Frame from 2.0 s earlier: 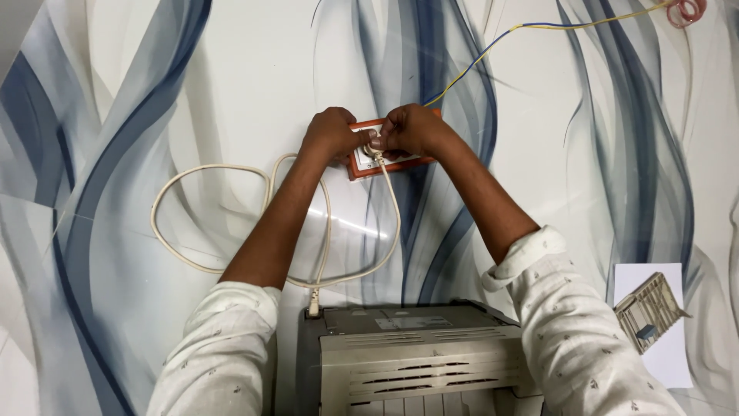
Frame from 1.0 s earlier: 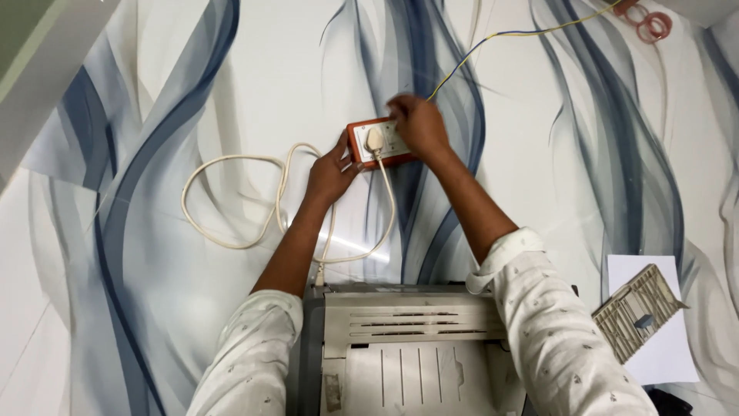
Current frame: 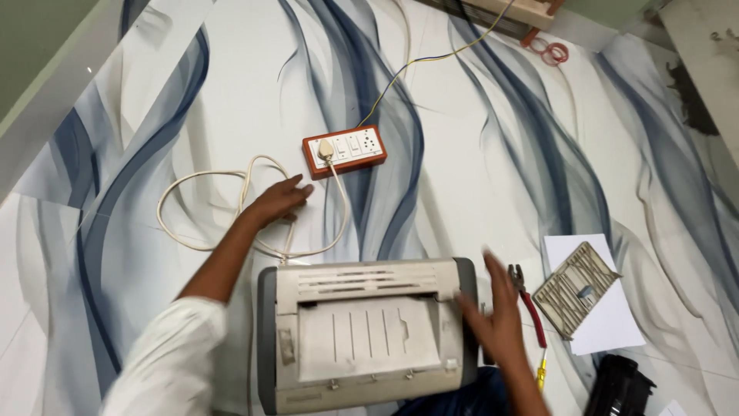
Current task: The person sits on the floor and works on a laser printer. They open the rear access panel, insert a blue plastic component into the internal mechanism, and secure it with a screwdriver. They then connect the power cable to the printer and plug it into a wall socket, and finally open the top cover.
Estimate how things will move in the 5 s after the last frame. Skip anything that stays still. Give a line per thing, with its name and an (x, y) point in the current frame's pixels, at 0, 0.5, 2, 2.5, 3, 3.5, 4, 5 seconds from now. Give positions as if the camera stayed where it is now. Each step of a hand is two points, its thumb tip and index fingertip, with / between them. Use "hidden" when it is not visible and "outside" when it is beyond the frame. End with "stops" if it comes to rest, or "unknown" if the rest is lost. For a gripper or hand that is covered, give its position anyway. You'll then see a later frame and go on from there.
beige and grey laser printer: (367, 335) (376, 315) (378, 305) (382, 299) (380, 307) (380, 308) (382, 295) (380, 262)
left hand: (306, 186)/(300, 170) (317, 337)/(265, 281) (316, 320)/(264, 285) (308, 332)/(266, 285) (296, 335)/(266, 285) (305, 318)/(258, 276) (305, 324)/(261, 272) (520, 412)/(528, 367)
right hand: (460, 297)/(488, 255) (446, 332)/(480, 301) (450, 313)/(485, 289) (457, 326)/(487, 286) (467, 320)/(472, 307) (495, 236)/(486, 230) (483, 182)/(473, 195) (513, 344)/(465, 320)

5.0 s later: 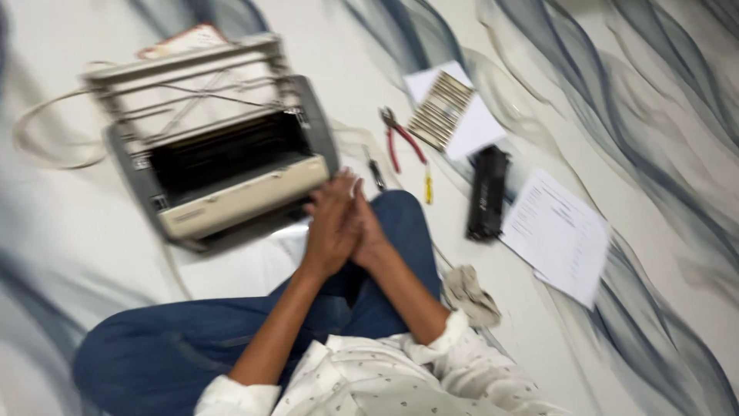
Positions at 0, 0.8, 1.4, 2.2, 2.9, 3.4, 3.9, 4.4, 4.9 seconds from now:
beige and grey laser printer: (225, 156) (225, 156) (218, 172) (230, 169) (225, 165) (225, 163) (227, 167) (225, 164) (230, 161)
off-white cleaning rag: (470, 296) (451, 287) (400, 197) (269, 168) (233, 170) (247, 173) (160, 209) (172, 196) (169, 197)
left hand: (359, 218)/(352, 180) (309, 203)/(293, 180) (157, 190)/(136, 173) (133, 188)/(100, 183) (128, 188)/(95, 182) (124, 190)/(89, 181) (127, 196)/(92, 185) (124, 196)/(91, 186) (126, 192)/(100, 178)
right hand: (363, 184)/(326, 185) (433, 309)/(443, 283) (407, 201)/(408, 186) (253, 192)/(240, 190) (248, 175)/(262, 159) (221, 173)/(223, 165) (196, 206)/(192, 197) (199, 200)/(204, 183) (193, 210)/(197, 203)

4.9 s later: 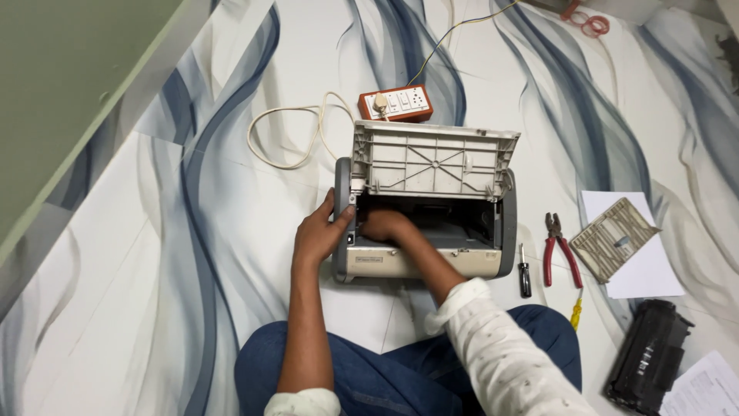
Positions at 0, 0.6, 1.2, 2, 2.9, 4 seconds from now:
beige and grey laser printer: (426, 209) (420, 210) (417, 213) (427, 213) (413, 216) (403, 224)
off-white cleaning rag: (389, 226) (406, 233) (480, 240) (368, 229) (430, 250) (578, 303)
left hand: (353, 208)/(330, 188) (349, 203)/(333, 191) (352, 204)/(336, 184) (343, 209)/(336, 186) (348, 209)/(347, 189) (442, 265)/(452, 244)
right hand: (362, 233)/(363, 227) (394, 244)/(382, 236) (492, 214)/(487, 210) (379, 219)/(381, 201) (431, 258)/(424, 251) (556, 272)/(551, 267)

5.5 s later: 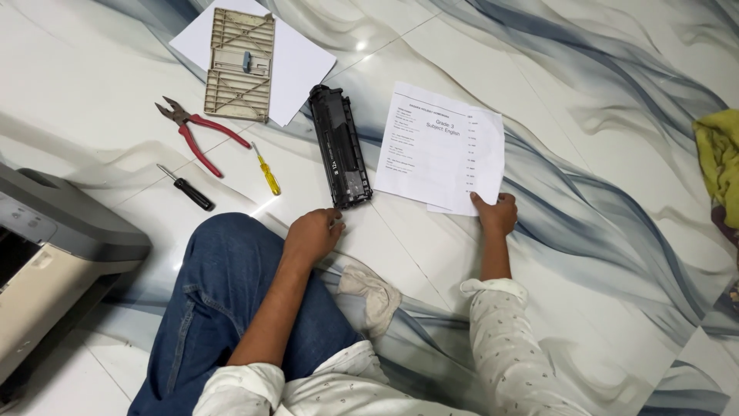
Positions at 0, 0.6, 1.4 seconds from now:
printed sheet with word columns: (479, 162) (552, 139) (388, 183)
left hand: (341, 226)/(337, 218) (347, 224)/(344, 213) (348, 189)/(345, 178)
right hand: (471, 196)/(500, 198) (565, 191)/(575, 185) (445, 202)/(450, 198)

